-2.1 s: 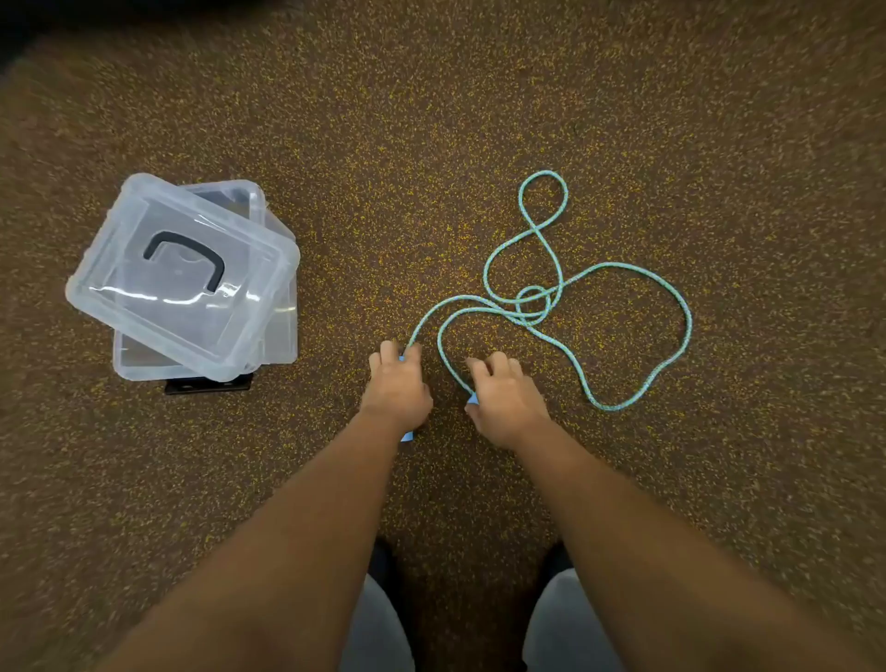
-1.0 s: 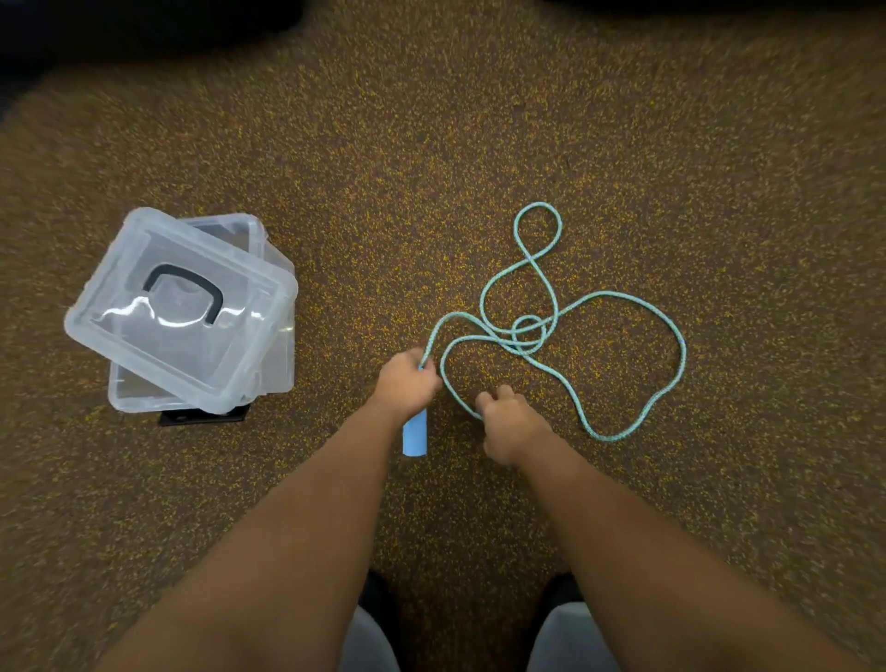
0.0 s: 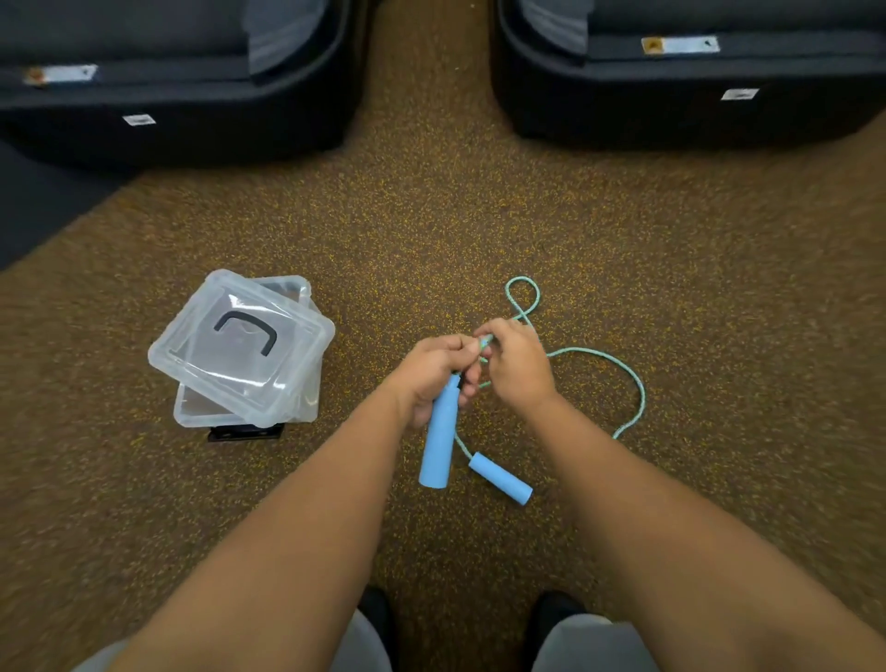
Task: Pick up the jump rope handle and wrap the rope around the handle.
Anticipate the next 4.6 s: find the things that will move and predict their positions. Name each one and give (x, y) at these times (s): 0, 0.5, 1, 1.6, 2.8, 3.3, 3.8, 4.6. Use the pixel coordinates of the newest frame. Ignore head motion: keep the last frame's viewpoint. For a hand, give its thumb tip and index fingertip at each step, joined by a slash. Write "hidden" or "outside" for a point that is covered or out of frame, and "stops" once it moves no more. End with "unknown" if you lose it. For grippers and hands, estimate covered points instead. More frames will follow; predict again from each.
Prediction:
teal jump rope with blue handles: (478, 374) (480, 366) (475, 378) (482, 366) (469, 356) (476, 340) (472, 327) (473, 336)
left hand: (480, 347)/(489, 358) (491, 283)/(513, 289) (529, 301)/(561, 298) (490, 331)/(526, 265) (511, 259)/(543, 344) (538, 249)/(584, 256) (502, 238)/(543, 205) (515, 244)/(528, 301)
right hand: (493, 348)/(478, 336) (483, 343)/(487, 345) (474, 346)/(468, 314) (474, 352)/(473, 347) (500, 281)/(507, 284) (517, 320)/(504, 301) (480, 321)/(477, 323) (509, 307)/(509, 312)

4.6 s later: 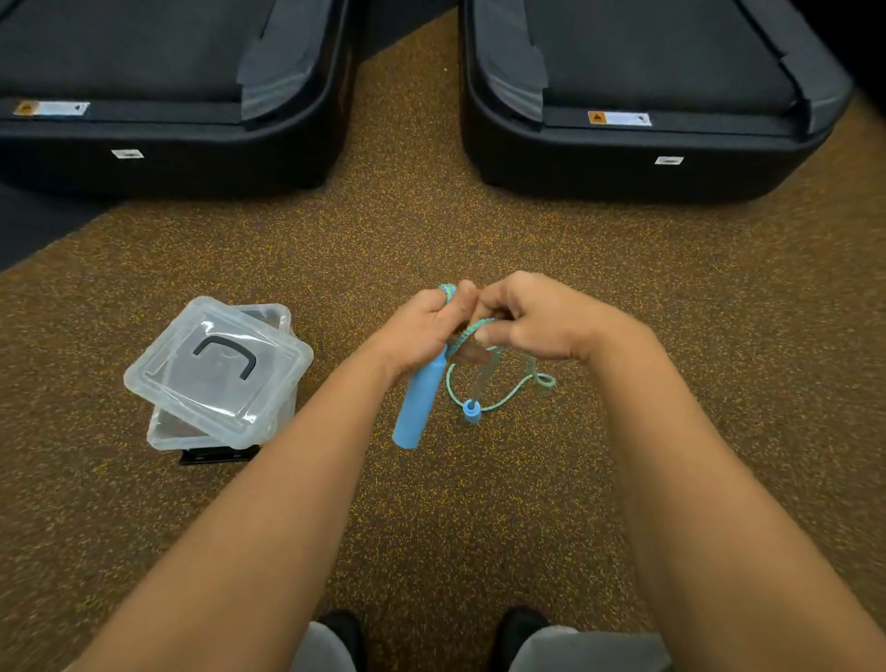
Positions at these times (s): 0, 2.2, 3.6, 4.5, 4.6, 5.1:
left hand: (478, 281)/(489, 329) (481, 301)/(503, 293) (470, 298)/(489, 268) (474, 327)/(490, 311) (472, 323)/(495, 310) (486, 324)/(518, 319)
right hand: (473, 334)/(473, 338) (470, 305)/(474, 312) (461, 331)/(461, 355) (477, 309)/(483, 323) (480, 298)/(484, 311) (486, 272)/(477, 284)

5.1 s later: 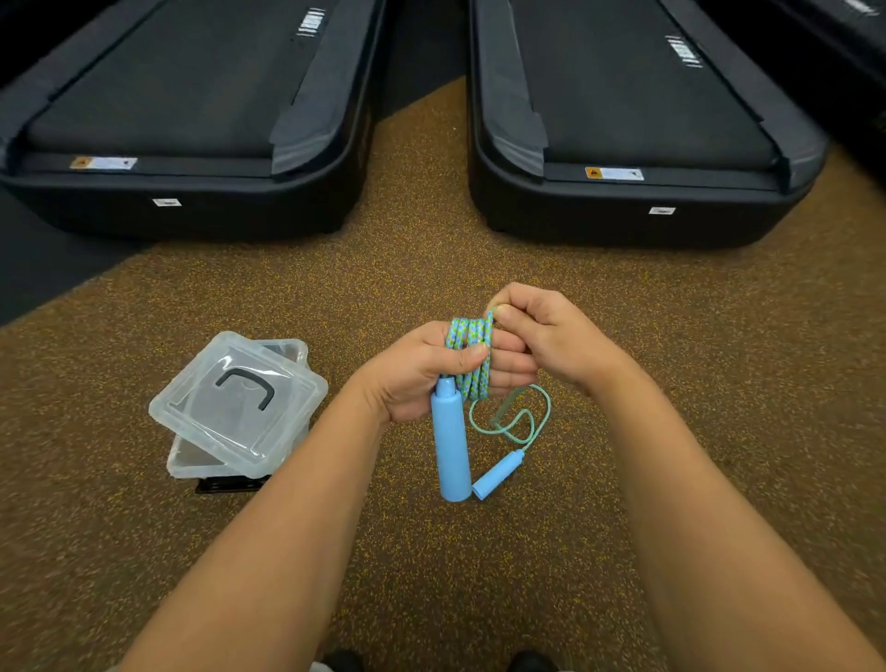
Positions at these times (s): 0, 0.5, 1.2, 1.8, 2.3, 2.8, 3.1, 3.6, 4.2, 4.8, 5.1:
teal jump rope with blue handles: (461, 388) (454, 376) (454, 370) (472, 384) (488, 390) (485, 398) (473, 372) (465, 361) (471, 375) (474, 393) (476, 389)
left hand: (494, 358)/(523, 354) (481, 337)/(515, 325) (482, 344)/(501, 316) (501, 328)/(516, 353) (510, 325)/(540, 352) (526, 363)/(558, 370) (501, 324)/(537, 319) (488, 321)/(514, 307) (499, 339)/(524, 343) (511, 359)/(546, 364) (519, 365)/(557, 355)
right hand: (494, 312)/(487, 323) (476, 362)/(470, 383) (457, 395)/(463, 421) (492, 351)/(495, 359) (499, 314)/(496, 321) (509, 339)/(498, 348) (477, 375)/(475, 392) (487, 379)/(489, 406) (496, 342)/(512, 357) (499, 290)/(509, 306) (504, 296)/(513, 324)

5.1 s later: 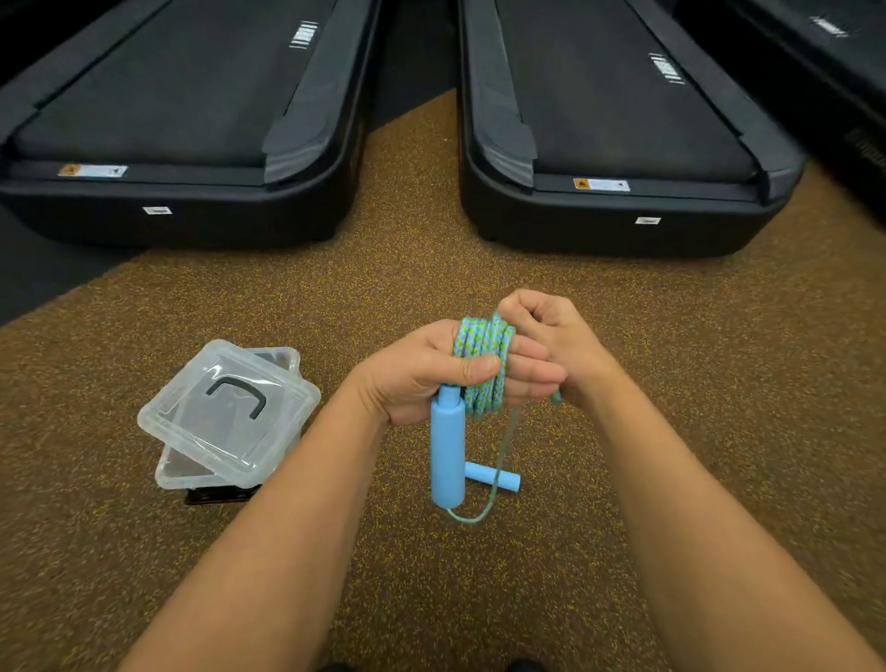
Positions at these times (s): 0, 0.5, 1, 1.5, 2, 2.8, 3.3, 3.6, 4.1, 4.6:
teal jump rope with blue handles: (471, 395) (450, 367) (448, 363) (457, 377) (465, 393) (470, 407) (454, 365) (437, 347) (444, 357) (468, 385)
left hand: (513, 370)/(549, 361) (472, 330)/(502, 307) (472, 336)/(493, 310) (493, 355)/(512, 347) (495, 378)/(515, 373) (503, 395)/(533, 396) (479, 328)/(509, 307) (450, 310)/(470, 282) (462, 329)/(482, 307) (497, 338)/(527, 348)
right hand: (496, 303)/(505, 331) (461, 387)/(461, 405) (497, 401)/(473, 399) (475, 355)/(492, 384) (492, 340)/(487, 324) (510, 306)/(506, 334) (465, 362)/(475, 394) (454, 367)/(469, 404) (455, 367)/(467, 393) (484, 315)/(493, 317)

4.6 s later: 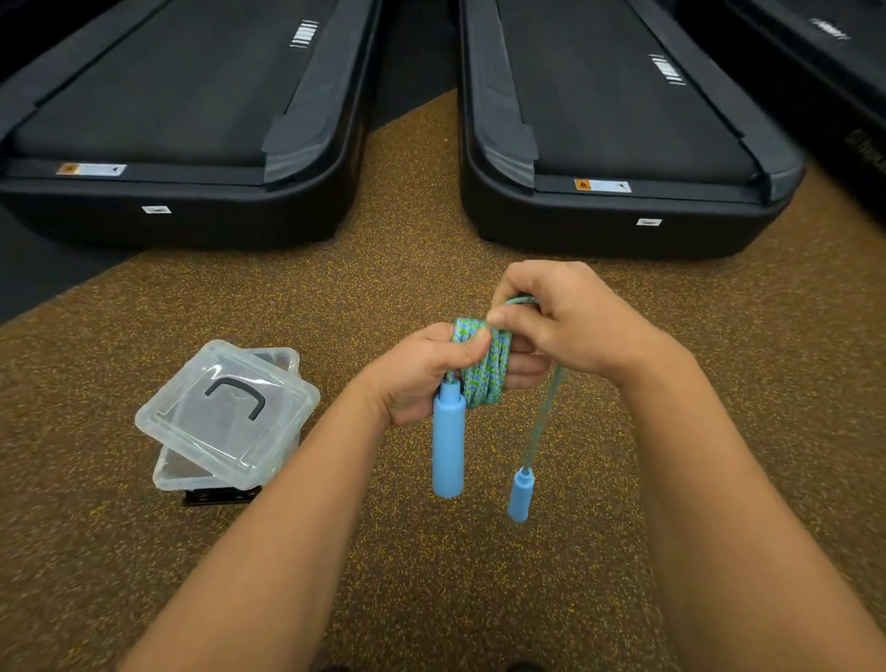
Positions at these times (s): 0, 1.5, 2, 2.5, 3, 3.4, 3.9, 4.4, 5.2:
teal jump rope with blue handles: (469, 388) (447, 349) (447, 359) (472, 383) (481, 395) (484, 392) (478, 375) (472, 362) (460, 346)
left hand: (499, 340)/(529, 351) (465, 305)/(488, 291) (471, 326)/(493, 316) (490, 348)/(518, 354) (516, 357)/(547, 374) (528, 350)/(561, 365) (505, 316)/(541, 327) (490, 315)/(512, 308) (483, 303)/(500, 284)
right hand: (485, 317)/(495, 320) (452, 374)/(457, 399) (468, 370)/(489, 379) (492, 325)/(496, 330) (493, 316)/(493, 323) (490, 335)/(485, 342) (473, 371)/(456, 363) (451, 407)/(450, 417) (486, 368)/(446, 340)

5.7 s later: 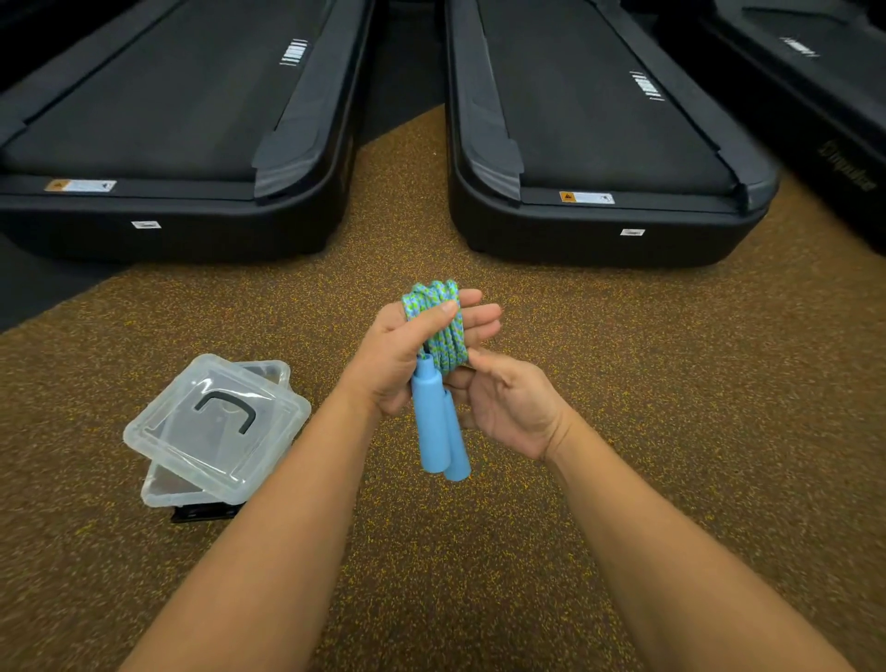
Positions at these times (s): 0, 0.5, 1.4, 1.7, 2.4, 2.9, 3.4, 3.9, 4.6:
teal jump rope with blue handles: (438, 359) (430, 363) (447, 392) (444, 384) (452, 370) (440, 354) (448, 349) stops
left hand: (455, 307)/(481, 301) (442, 294)/(483, 315) (488, 337)/(522, 377) (485, 335)/(519, 360) (487, 328)/(524, 323) (467, 307)/(496, 297) (476, 307)/(499, 284) (466, 284)/(491, 283) (435, 271)/(495, 285)
right hand: (462, 350)/(424, 346) (485, 341)/(432, 340) (475, 312)/(467, 320) (470, 320)/(470, 322) (463, 338)/(443, 325) (465, 373)/(433, 342) (471, 342)/(439, 324) (477, 314)/(442, 308) (478, 312)/(445, 300)

